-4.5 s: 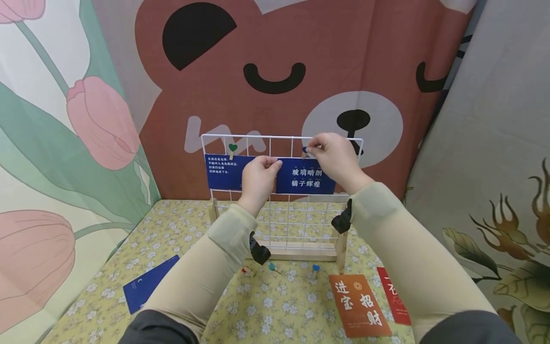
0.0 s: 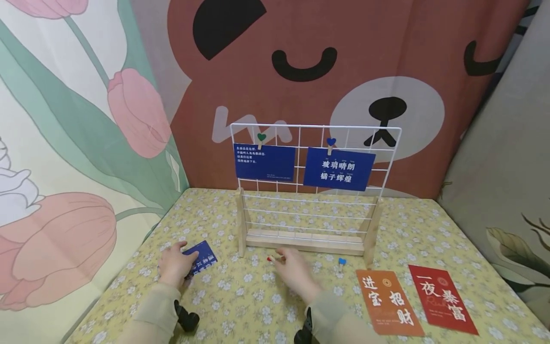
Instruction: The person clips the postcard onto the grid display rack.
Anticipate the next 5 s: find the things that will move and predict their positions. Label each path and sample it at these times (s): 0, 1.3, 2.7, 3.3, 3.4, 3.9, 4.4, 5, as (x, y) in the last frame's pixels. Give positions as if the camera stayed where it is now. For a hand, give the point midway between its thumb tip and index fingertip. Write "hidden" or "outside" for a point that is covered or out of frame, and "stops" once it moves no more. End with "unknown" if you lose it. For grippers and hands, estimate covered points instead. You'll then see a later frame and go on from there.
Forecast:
blue postcard with vertical text and crescent moon: (196, 260) (196, 268) (256, 267) (260, 265) (260, 265) (260, 265) (261, 259) (261, 241)
red heart clip: (271, 260) (270, 258) (306, 250) (310, 248) (310, 248) (308, 250) (308, 242) (305, 233)
left hand: (194, 248) (200, 246) (242, 241) (246, 241) (246, 241) (245, 240) (247, 237) (246, 225)
right hand: (277, 256) (270, 262) (306, 248) (310, 244) (310, 245) (310, 244) (310, 239) (307, 231)

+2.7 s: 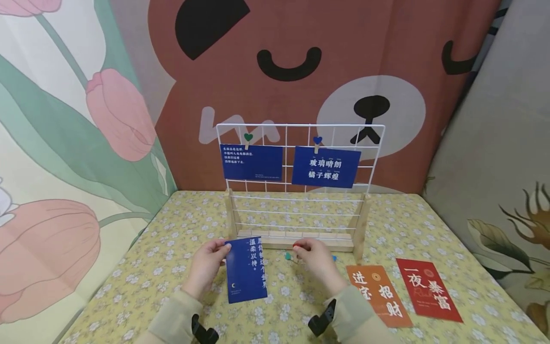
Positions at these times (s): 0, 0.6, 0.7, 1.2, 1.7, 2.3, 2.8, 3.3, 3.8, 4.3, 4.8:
blue postcard with vertical text and crescent moon: (247, 269) (250, 266) (250, 266) (251, 266) (252, 260) (251, 241) (253, 229) (254, 223) (255, 220) stops
red heart clip: (297, 248) (300, 246) (300, 247) (298, 248) (298, 241) (295, 232) (288, 222) (281, 210) (274, 205) (263, 198) (261, 194)
left hand: (232, 243) (236, 242) (236, 242) (235, 242) (237, 238) (235, 227) (238, 214) (241, 209) (242, 205) stops
right hand: (296, 247) (300, 243) (300, 243) (300, 243) (300, 238) (297, 230) (291, 219) (283, 207) (276, 202) (266, 194) (262, 191)

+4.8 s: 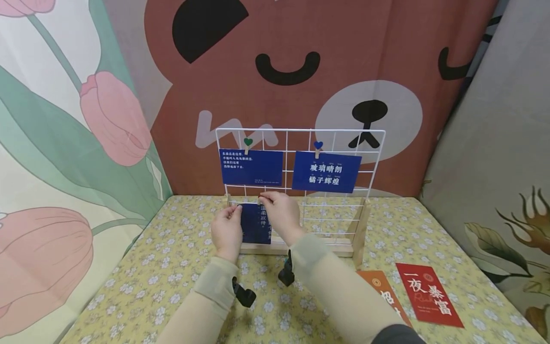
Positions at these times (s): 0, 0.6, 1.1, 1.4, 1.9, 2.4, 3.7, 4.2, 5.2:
left hand: (241, 206) (241, 206) (242, 209) (250, 220) (275, 242) (295, 258) (324, 274) (335, 263) (338, 270)
right hand: (261, 196) (258, 197) (262, 201) (275, 217) (300, 240) (340, 258) (431, 280) stops

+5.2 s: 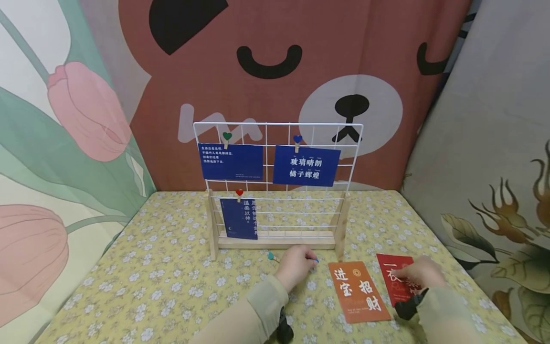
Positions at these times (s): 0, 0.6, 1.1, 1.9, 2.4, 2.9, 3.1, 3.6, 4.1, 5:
red postcard with white characters: (402, 281) (403, 280) (402, 282) (372, 248) (351, 250) (326, 243) (319, 242) (308, 241) (300, 237) (282, 224)
light blue heart clip: (316, 261) (313, 264) (311, 266) (309, 269) (296, 263) (275, 249) (270, 244) (264, 238) (261, 229) (266, 208)
left hand: (319, 262) (320, 267) (316, 265) (314, 272) (299, 264) (278, 249) (274, 245) (265, 238) (262, 228) (267, 208)
right hand: (407, 271) (414, 262) (410, 257) (390, 238) (369, 235) (344, 229) (337, 228) (325, 227) (315, 224) (298, 210)

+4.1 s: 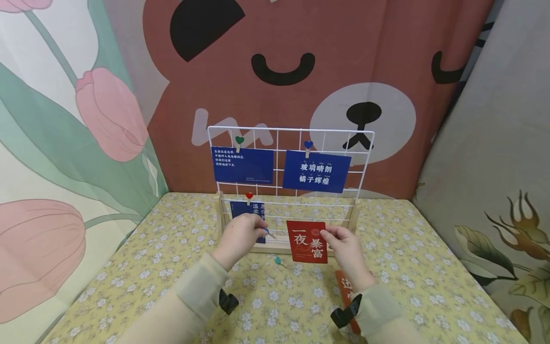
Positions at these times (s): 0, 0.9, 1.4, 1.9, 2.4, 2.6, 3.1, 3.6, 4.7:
red postcard with white characters: (308, 242) (290, 228) (289, 226) (289, 225) (287, 224) stops
light blue heart clip: (269, 232) (275, 211) (282, 204) (283, 203) stops
left hand: (270, 232) (276, 212) (279, 204) (279, 200) (279, 199) (281, 201) (281, 203) (280, 212) (307, 257)
right hand: (324, 229) (306, 215) (306, 213) (305, 213) (303, 212) (303, 212) (305, 212) (307, 217) (327, 249)

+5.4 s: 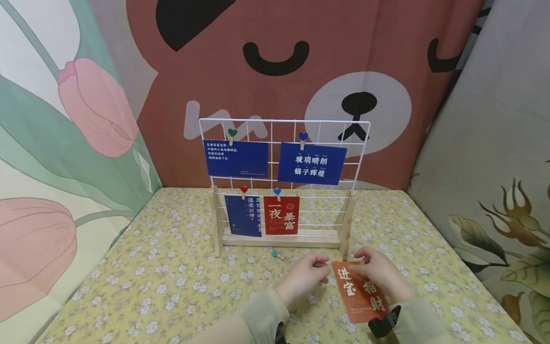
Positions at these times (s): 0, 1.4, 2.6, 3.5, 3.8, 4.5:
orange postcard with white characters: (362, 291) (360, 292) (356, 289) (340, 273) (335, 266) (332, 246)
teal heart clip: (276, 254) hidden (281, 252) (290, 242) (291, 237) (295, 231)
left hand: (333, 265) (291, 251) (281, 253) (290, 246) (291, 242) (292, 231)
right hand: (355, 262) (366, 270) (361, 264) (355, 250) (351, 244) (348, 229)

